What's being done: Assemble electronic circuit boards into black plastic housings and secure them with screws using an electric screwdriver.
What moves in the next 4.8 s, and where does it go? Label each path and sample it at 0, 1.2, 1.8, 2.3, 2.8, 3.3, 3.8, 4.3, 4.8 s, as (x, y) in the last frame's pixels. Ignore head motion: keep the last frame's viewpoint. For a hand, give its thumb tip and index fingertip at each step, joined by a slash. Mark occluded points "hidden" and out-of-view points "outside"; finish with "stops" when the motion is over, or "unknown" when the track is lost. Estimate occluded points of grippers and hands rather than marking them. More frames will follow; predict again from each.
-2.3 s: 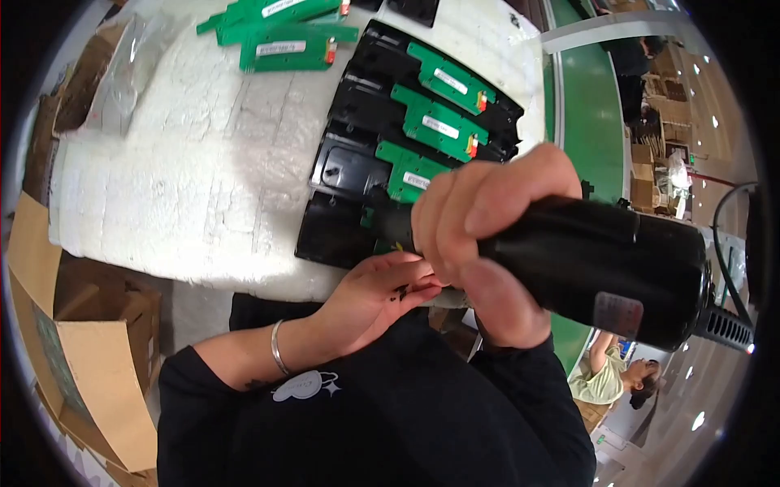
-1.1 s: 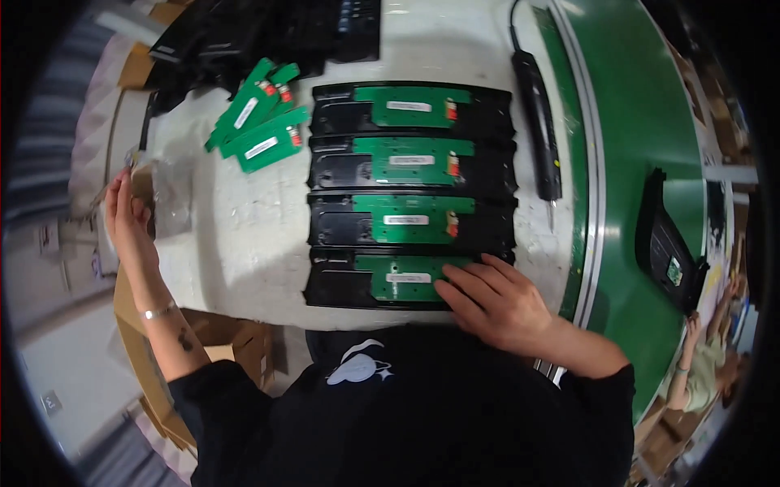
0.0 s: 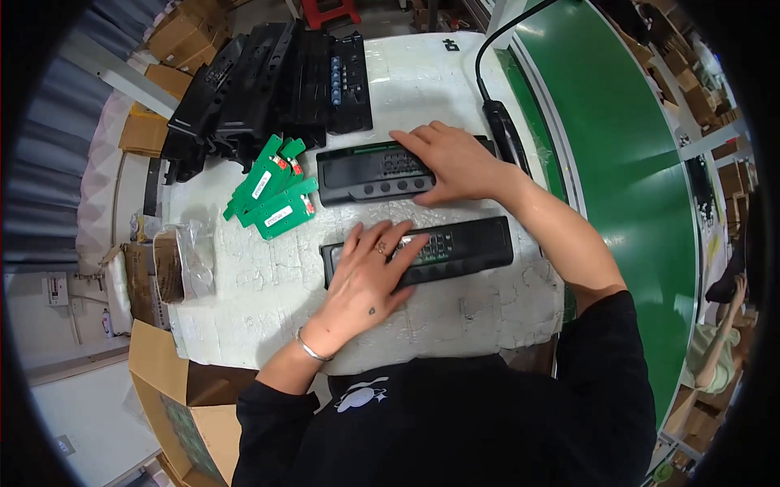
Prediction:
black housing with fitted circuit board: (396, 174) (648, 262) (643, 382) (644, 405) (644, 405) (644, 405) (644, 405) (644, 405) hidden
black plastic housing: hidden (246, 82) (279, 58) (280, 83) (276, 70) (357, 76) (427, 252) (425, 309) (417, 307)
black plastic housing: hidden hidden hidden hidden hidden hidden (423, 281) (429, 294) (437, 224)
left hand: (409, 292)/(425, 242) (252, 79)/(237, 71) (292, 63)/(254, 50) (300, 68)/(257, 64) (293, 68)/(279, 50) (331, 116)/(331, 44) (422, 310)/(438, 277) (384, 337)/(376, 259) (363, 335)/(367, 289)
right hand: (421, 182)/(405, 130) (648, 272)/(646, 260) (686, 360)/(679, 372) (667, 226)/(679, 213) (629, 216)/(639, 198) (595, 217)/(599, 196) (536, 228)/(535, 207) (474, 287)/(472, 272) (499, 216)/(498, 206)

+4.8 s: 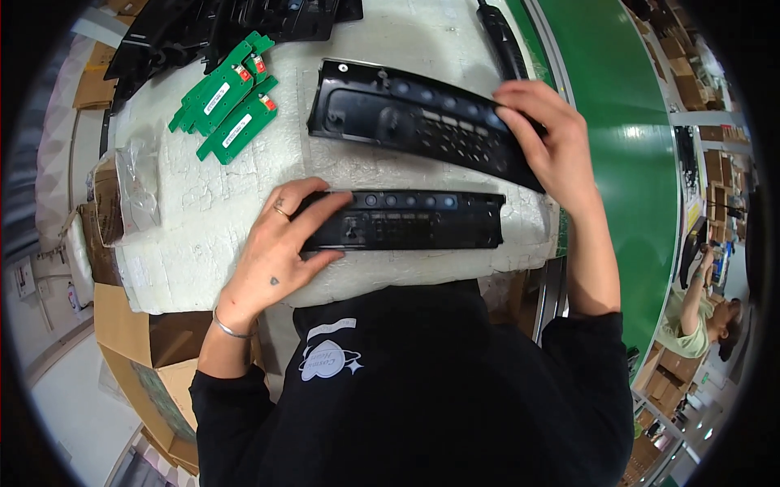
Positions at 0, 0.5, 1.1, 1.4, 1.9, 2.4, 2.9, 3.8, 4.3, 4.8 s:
black plastic housing: (400, 220) (398, 251) stops
black plastic housing: (427, 122) (379, 154) (393, 194) stops
black plastic housing: hidden hidden outside (324, 16) (385, 64) (402, 123) (395, 145) stops
black plastic housing: hidden hidden outside outside outside (384, 57) (369, 83) (386, 73) stops
green circuit board: hidden hidden hidden hidden hidden hidden hidden (231, 114) (239, 136) (405, 59)
green circuit board: (239, 128) (239, 128) (239, 128) (239, 128) (239, 128) (239, 128) (236, 147) (222, 164) (200, 206) (207, 170)
green circuit board: hidden hidden hidden hidden hidden hidden (223, 121) (197, 177) (197, 221) (198, 183)
green circuit board: hidden hidden hidden hidden hidden hidden hidden hidden (201, 225) (200, 187)
left hand: (335, 255)/(340, 193) (344, 242)/(353, 198) (292, 20)/(276, 6) (276, 37)/(272, 22) (305, 83)/(313, 64) (321, 123)/(337, 99) (248, 181)/(238, 178) (236, 205)/(246, 182) (167, 215)/(190, 172) (199, 172)/(220, 130)
right hand: (505, 113)/(503, 103) (431, 142)/(419, 123) (382, 11)/outside outside outside (413, 39)/(396, 33) (306, 79)/(294, 52) (237, 168)/(217, 140) (267, 134)/(243, 115) (430, 81)/(416, 46)

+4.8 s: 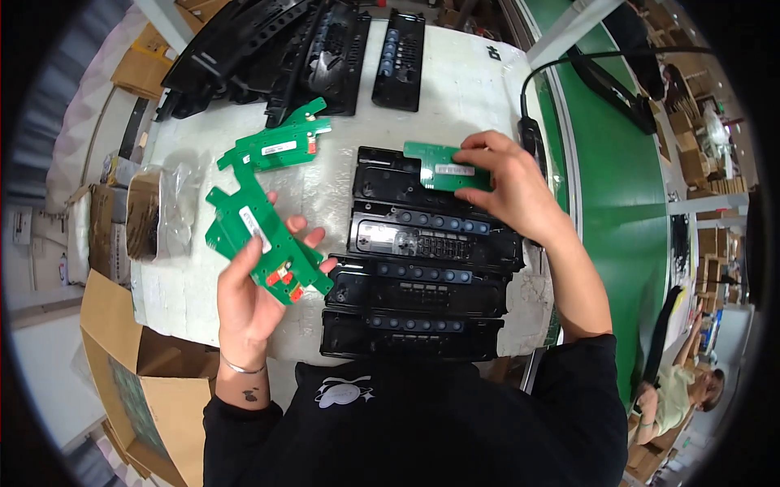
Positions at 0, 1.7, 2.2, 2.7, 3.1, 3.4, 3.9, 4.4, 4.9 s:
green circuit board: (451, 168) (424, 181) stops
green circuit board: (258, 231) hidden (286, 163) (283, 167) stops
green circuit board: (250, 243) hidden (284, 168) (282, 168) (288, 167) (288, 166) (284, 167) stops
green circuit board: (252, 248) hidden (287, 171) (286, 171) (291, 170) (291, 168) (288, 170) stops
right hand: (467, 191)/(462, 156) (468, 201)/(464, 187) stops

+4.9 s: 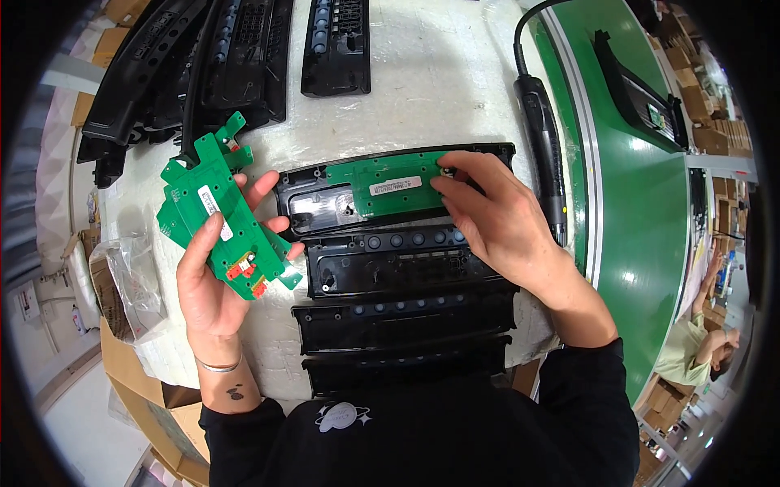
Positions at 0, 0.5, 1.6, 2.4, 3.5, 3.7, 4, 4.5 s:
green circuit board: (218, 214) (268, 221) (426, 253) stops
green circuit board: (210, 229) (263, 244) (234, 293) (305, 313) (407, 318) (408, 317) (408, 318) (405, 311)
green circuit board: (212, 235) (273, 240) (239, 291) (305, 312) (273, 302) (272, 308) (271, 312) (270, 320)
left hand: (211, 213)/(244, 174) (223, 214)/(295, 165) (221, 280)/(259, 243) (276, 306)/(331, 244) (229, 300)/(271, 251) (237, 310)/(274, 260) (239, 315)/(274, 262) (243, 320)/(280, 269)
right hand: (459, 203)/(447, 183) (345, 278)/(356, 230) (469, 280)/(464, 252) (406, 335)/(418, 297) (447, 340)/(438, 319) (447, 340)/(440, 319) (455, 336)/(447, 322) (404, 349)/(395, 323)

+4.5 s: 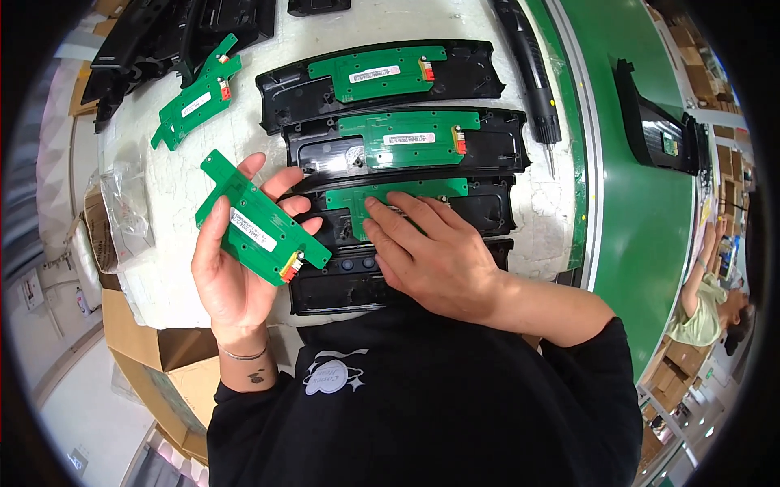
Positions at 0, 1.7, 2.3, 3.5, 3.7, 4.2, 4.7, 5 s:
black electric screwdriver: (526, 71) (526, 71) (526, 71) (526, 71) (526, 71) (533, 69) (705, 122) (708, 82)
black plastic housing: (372, 282) (372, 282) (369, 291) (396, 277) stops
green circuit board: (252, 228) (416, 254) (394, 275) stops
handful of small black screws: hidden hidden hidden hidden hidden (120, 211) (105, 236) (260, 152)
left hand: (216, 198)/(259, 153) (266, 241)/(261, 185) (343, 287)/(333, 273) (102, 207)/(102, 200) (125, 199)/(128, 187) (110, 190)/(117, 188) (90, 213)/(94, 193) (232, 127)/(262, 109)
right hand: (393, 254)/(382, 220) (459, 278)/(460, 246) (440, 295)/(432, 272) (553, 104)/(555, 77) (547, 67)/(559, 40) (526, 73)/(538, 48) (690, 160)/(677, 41) (673, 94)/outside

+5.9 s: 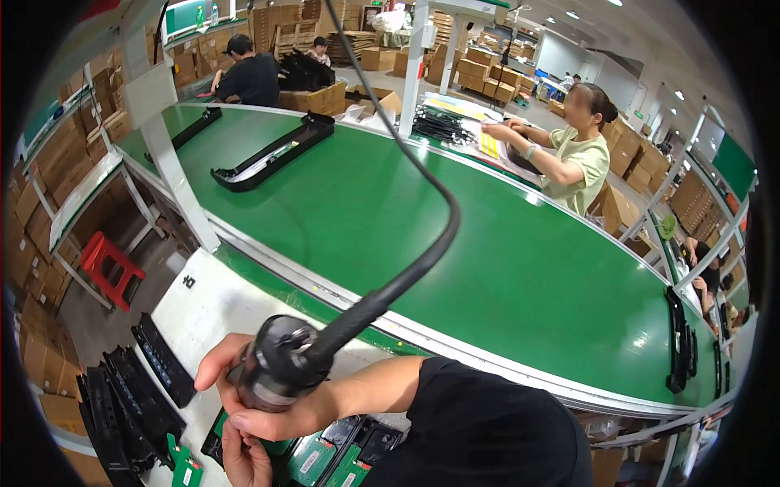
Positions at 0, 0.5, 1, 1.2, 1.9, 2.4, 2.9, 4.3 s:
black electric screwdriver: (278, 365) (238, 414) (195, 364) (194, 350) (181, 356) (193, 427) (182, 347) (213, 430)
handful of small black screws: (250, 454) (263, 437) (279, 430) (290, 432) (266, 433) (251, 438) (277, 432) (252, 442)
left hand: (228, 426)/(231, 412) (243, 419)/(252, 413) (260, 416)/(276, 401) (273, 418)/(288, 404) (251, 416)/(256, 406) (228, 420)/(237, 415) (259, 415)/(275, 405) (227, 423)/(240, 423)
right hand: (237, 420)/(201, 375) (270, 439)/(217, 385) (192, 363)/(174, 339) (187, 354)/(176, 337) (178, 374)/(174, 364) (209, 432)/(168, 401) (175, 350)/(168, 338) (226, 449)/(198, 412)

